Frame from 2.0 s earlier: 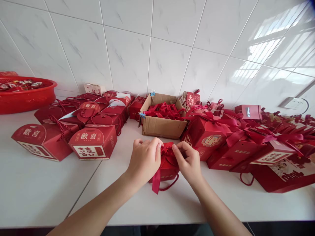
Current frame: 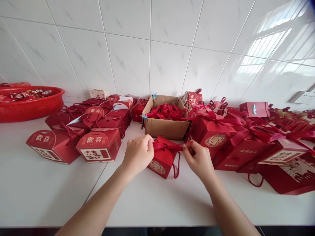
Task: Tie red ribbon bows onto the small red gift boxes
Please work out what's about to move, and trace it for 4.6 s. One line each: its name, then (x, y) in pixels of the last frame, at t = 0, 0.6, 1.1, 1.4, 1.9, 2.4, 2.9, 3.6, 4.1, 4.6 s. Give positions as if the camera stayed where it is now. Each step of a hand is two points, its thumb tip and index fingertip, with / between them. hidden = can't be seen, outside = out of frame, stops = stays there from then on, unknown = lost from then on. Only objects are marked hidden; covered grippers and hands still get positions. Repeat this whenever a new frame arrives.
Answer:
small red gift box with ribbon bow: (162, 158) (162, 159) (163, 160) (166, 166) (165, 167) (167, 167) stops
left hand: (149, 140)/(152, 147) (159, 140)/(146, 153) (164, 139)/(167, 144) (164, 139)/(165, 148) (159, 139)/(158, 143) (165, 150)/(160, 154) (163, 152)/(164, 155) (164, 152)/(157, 155) (165, 152)/(158, 156) (164, 151)/(154, 156)
right hand: (184, 147)/(188, 153) (200, 142)/(187, 152) (171, 154)/(169, 144) (173, 158)/(173, 156) (170, 163)/(167, 164) (191, 152)/(181, 142) (187, 145)/(185, 144) (180, 146)/(185, 153) stops

